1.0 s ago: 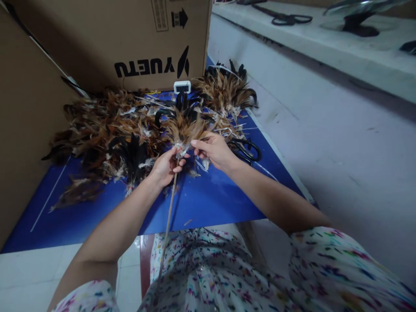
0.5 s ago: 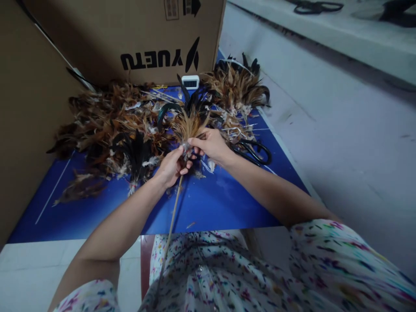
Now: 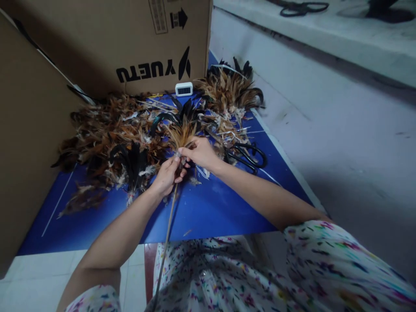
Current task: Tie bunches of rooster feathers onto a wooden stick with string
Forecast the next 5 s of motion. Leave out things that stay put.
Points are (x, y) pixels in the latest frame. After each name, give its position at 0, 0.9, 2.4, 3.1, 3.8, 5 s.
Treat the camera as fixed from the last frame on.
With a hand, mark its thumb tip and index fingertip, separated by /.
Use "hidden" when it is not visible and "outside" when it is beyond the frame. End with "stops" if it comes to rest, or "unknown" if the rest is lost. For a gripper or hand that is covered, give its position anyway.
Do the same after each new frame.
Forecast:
wooden stick with feather head: (179, 165) (135, 151) (182, 156) (184, 160) (181, 167) (181, 176)
left hand: (185, 156)/(188, 160) (132, 134)/(141, 138) (190, 144)/(188, 152) (191, 151)/(192, 156) (184, 150)/(188, 162) (189, 158)/(182, 165)
right hand: (179, 150)/(183, 151) (141, 213)/(130, 203) (187, 144)/(191, 154) (183, 150)/(193, 156) (177, 160)/(190, 160) (166, 162)/(160, 162)

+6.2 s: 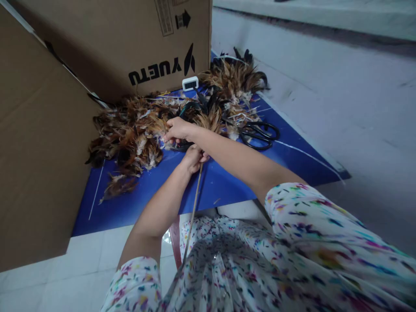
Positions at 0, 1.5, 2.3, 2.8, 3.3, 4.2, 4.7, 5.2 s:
bunch of brown feathers: hidden (142, 132) (213, 116) (209, 116) (205, 120) (206, 126) (206, 123) (203, 126)
right hand: (164, 140)/(165, 134) (149, 138)/(150, 139) (218, 120)/(225, 119) (216, 128)/(220, 118) (205, 133)/(215, 134) (206, 134)/(210, 134) (206, 136)/(214, 137) (204, 142)/(209, 143)

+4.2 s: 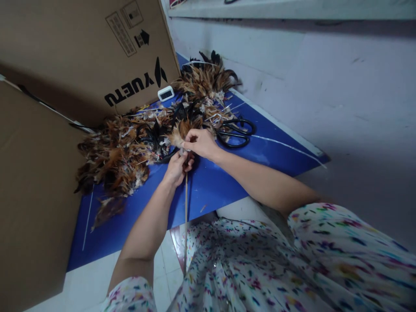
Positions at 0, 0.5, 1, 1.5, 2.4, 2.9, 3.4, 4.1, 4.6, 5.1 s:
wooden stick with feather head: (187, 161) (180, 160) (180, 160) (181, 160) (177, 157) (178, 159) (178, 159) (180, 160) stops
bunch of brown feathers: hidden hidden hidden hidden (206, 135) (198, 119) (181, 136) (181, 137) (182, 136) hidden
left hand: (191, 151)/(189, 152) (183, 147)/(185, 148) (179, 149)/(183, 148) (184, 146)/(185, 151) (180, 145)/(177, 152) (179, 146)/(176, 151) (177, 148)/(177, 151) (178, 151)/(178, 152) (182, 151)/(181, 152) (188, 151)/(185, 153)
right hand: (182, 144)/(187, 143) (181, 146)/(189, 146) (183, 151)/(188, 152) (183, 152)/(187, 151) (208, 145)/(211, 137) (205, 127)/(207, 129) (185, 146)/(188, 143) (185, 149)/(186, 147) (185, 152)/(185, 149) (186, 153)/(190, 150)

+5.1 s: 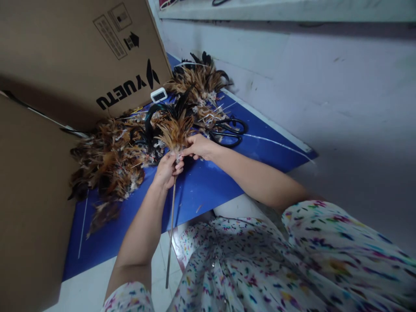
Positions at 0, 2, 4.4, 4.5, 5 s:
wooden stick with feather head: (177, 161) (184, 156) (183, 165) stops
bunch of brown feathers: hidden hidden (115, 171) (118, 161) (138, 161)
left hand: (182, 152)/(179, 155) (179, 140)/(189, 150) (182, 151)/(185, 154) (183, 153)/(182, 157) (185, 156)/(181, 157)

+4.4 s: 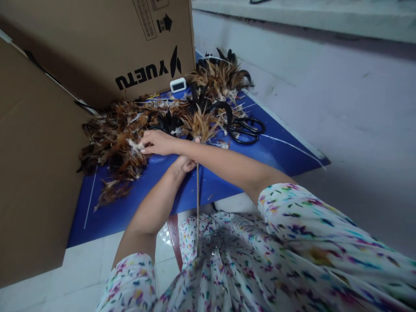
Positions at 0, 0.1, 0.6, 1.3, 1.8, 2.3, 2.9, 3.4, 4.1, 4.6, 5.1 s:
bunch of brown feathers: (133, 148) (138, 139) (158, 142) (190, 121) (191, 128) (193, 126) hidden hidden hidden hidden hidden
bunch of brown feathers: hidden hidden hidden hidden hidden hidden hidden hidden hidden (162, 133) (168, 120)
left hand: (198, 140)/(202, 143) (199, 142)/(199, 146) (202, 145)/(198, 146) (198, 135)/(194, 144) (198, 144)/(190, 147) (191, 134)/(192, 145) (196, 132)/(189, 147) (196, 129)/(195, 144) (198, 132)/(196, 145) (200, 145)/(194, 148) (199, 137)/(198, 144)
right hand: (144, 151)/(146, 152) (147, 144)/(151, 143) (163, 132)/(166, 135) (202, 133)/(196, 129) (195, 146)/(194, 149) (193, 148)/(193, 150) (191, 149)/(191, 150) (195, 143)/(197, 145) (199, 141)/(199, 144) (170, 143)/(170, 142) (169, 129)/(174, 130)

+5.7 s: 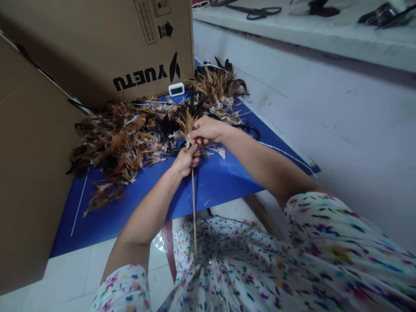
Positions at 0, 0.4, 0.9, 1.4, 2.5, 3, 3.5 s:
wooden stick with feather head: (192, 153) (192, 154) (193, 154) (191, 154) (194, 144) (193, 147) (192, 151)
left hand: (200, 142)/(197, 148) (204, 141)/(197, 149) (199, 144)/(196, 147) (202, 140)/(193, 149) (192, 131)/(199, 139) (198, 136)/(201, 144) (198, 142)/(201, 144)
right hand: (186, 140)/(193, 139) (188, 143)/(196, 138) (193, 144)/(196, 142) (198, 147)/(207, 156) (188, 121)/(189, 131) (187, 124)/(183, 137) (185, 127)/(180, 143)

